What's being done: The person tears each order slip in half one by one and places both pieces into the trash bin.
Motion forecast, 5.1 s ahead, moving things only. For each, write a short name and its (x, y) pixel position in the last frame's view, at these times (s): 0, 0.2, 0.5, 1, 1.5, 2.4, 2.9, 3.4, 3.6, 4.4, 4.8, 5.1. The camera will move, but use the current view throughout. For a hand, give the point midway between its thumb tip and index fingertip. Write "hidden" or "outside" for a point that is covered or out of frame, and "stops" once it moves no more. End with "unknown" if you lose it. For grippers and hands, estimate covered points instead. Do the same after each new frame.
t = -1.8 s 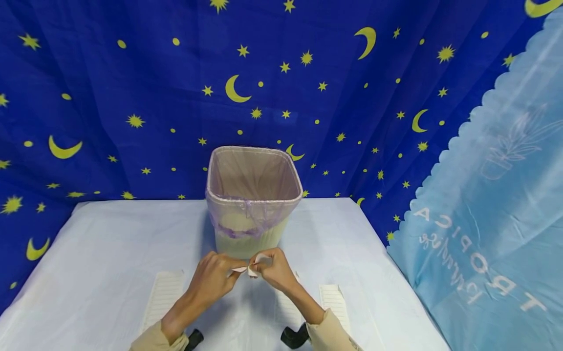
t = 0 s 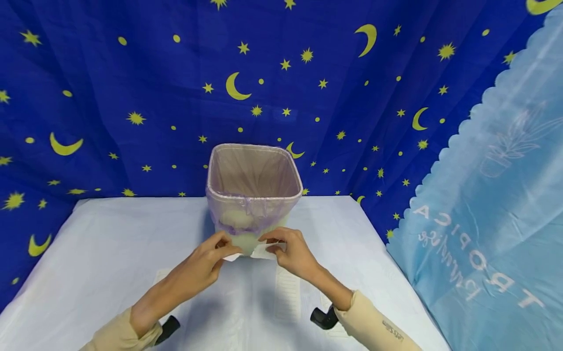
white lined order slip: (253, 253) (258, 247) (263, 240) (269, 216) (268, 185) (255, 177) (256, 178) (252, 181) (244, 187) hidden hidden hidden
left hand: (231, 253) (230, 245) (227, 234) (224, 210) (234, 179) (232, 169) (230, 167) (234, 170) (235, 171) (244, 175) (248, 176) (239, 184)
right hand: (263, 245) (266, 240) (272, 231) (276, 205) (278, 177) (266, 167) (269, 169) (269, 173) (266, 175) (258, 178) (255, 182) (249, 189)

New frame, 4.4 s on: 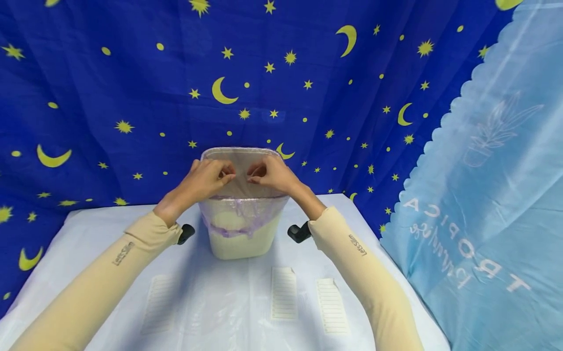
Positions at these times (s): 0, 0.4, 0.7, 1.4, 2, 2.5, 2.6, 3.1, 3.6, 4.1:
left hand: (233, 176) (236, 177) (227, 185) (206, 217) (186, 241) (172, 263) (169, 266) (166, 279) (158, 287) (156, 299)
right hand: (246, 179) (244, 183) (238, 190) (225, 215) (206, 235) (186, 252) (183, 256) (179, 270) (171, 276) (164, 282)

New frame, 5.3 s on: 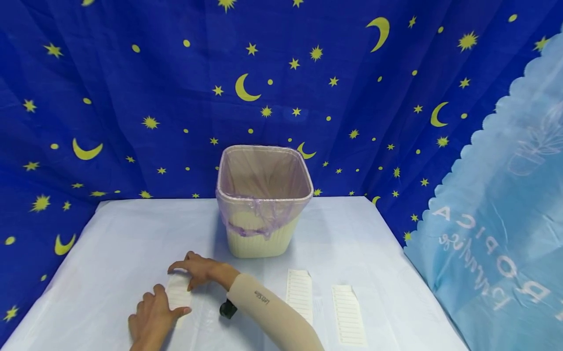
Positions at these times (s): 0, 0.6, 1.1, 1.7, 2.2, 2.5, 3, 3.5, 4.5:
white lined order slip: (179, 296) (176, 296) (176, 297) (190, 295) (215, 285) (228, 280) (243, 276) (252, 268) (260, 255)
left hand: (174, 307) (173, 303) (167, 292) (185, 281) (208, 274) (218, 271) (233, 271) (243, 263) (248, 243)
right hand: (176, 284) (171, 291) (173, 285) (189, 277) (216, 268) (226, 265) (244, 265) (251, 257) (260, 238)

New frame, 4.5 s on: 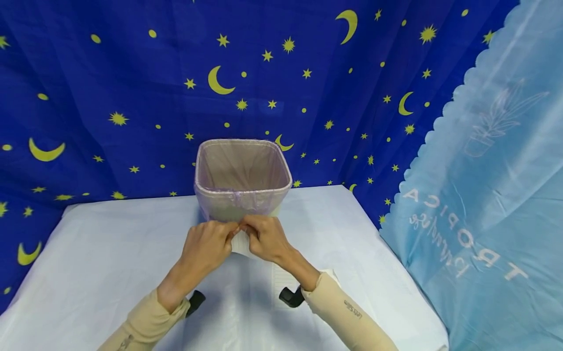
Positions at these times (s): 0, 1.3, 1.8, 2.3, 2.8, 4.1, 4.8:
right hand: (241, 231) (246, 234) (247, 234) (241, 234) (242, 240) (239, 243) (244, 244)

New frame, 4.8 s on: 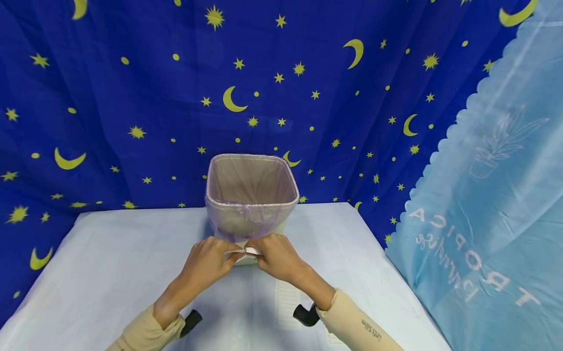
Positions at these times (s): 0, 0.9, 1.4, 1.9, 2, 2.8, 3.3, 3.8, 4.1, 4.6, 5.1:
white lined order slip: (246, 253) (247, 248) (253, 242) (265, 234) (266, 232) (265, 180) (256, 178) (253, 185) (248, 189) hidden hidden
left hand: (241, 254) (238, 249) (241, 242) (230, 225) (228, 220) (235, 174) (234, 170) (231, 175) (231, 181) (233, 185) (237, 187)
right hand: (252, 254) (248, 246) (257, 240) (267, 227) (267, 225) (271, 174) (265, 169) (262, 177) (260, 182) (258, 185) (255, 185)

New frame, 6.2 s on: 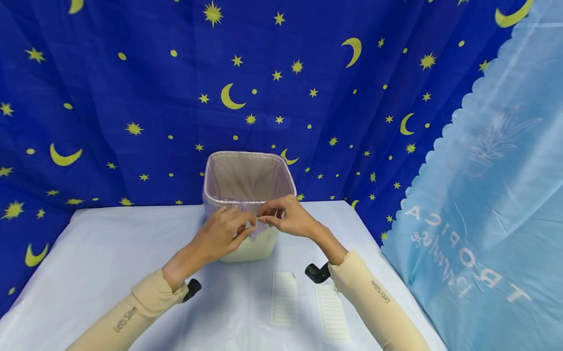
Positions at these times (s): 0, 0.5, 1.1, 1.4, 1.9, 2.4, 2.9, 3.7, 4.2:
white lined order slip: (284, 298) (284, 298) (284, 298) (284, 298) (284, 298) (281, 299) (274, 302) (268, 302) (263, 293)
left hand: (252, 229) (263, 253) (264, 270) (263, 279) (269, 287) (269, 295) (262, 296) (260, 298) (255, 283)
right hand: (257, 221) (260, 245) (261, 256) (261, 265) (265, 278) (269, 284) (271, 289) (268, 289) (260, 280)

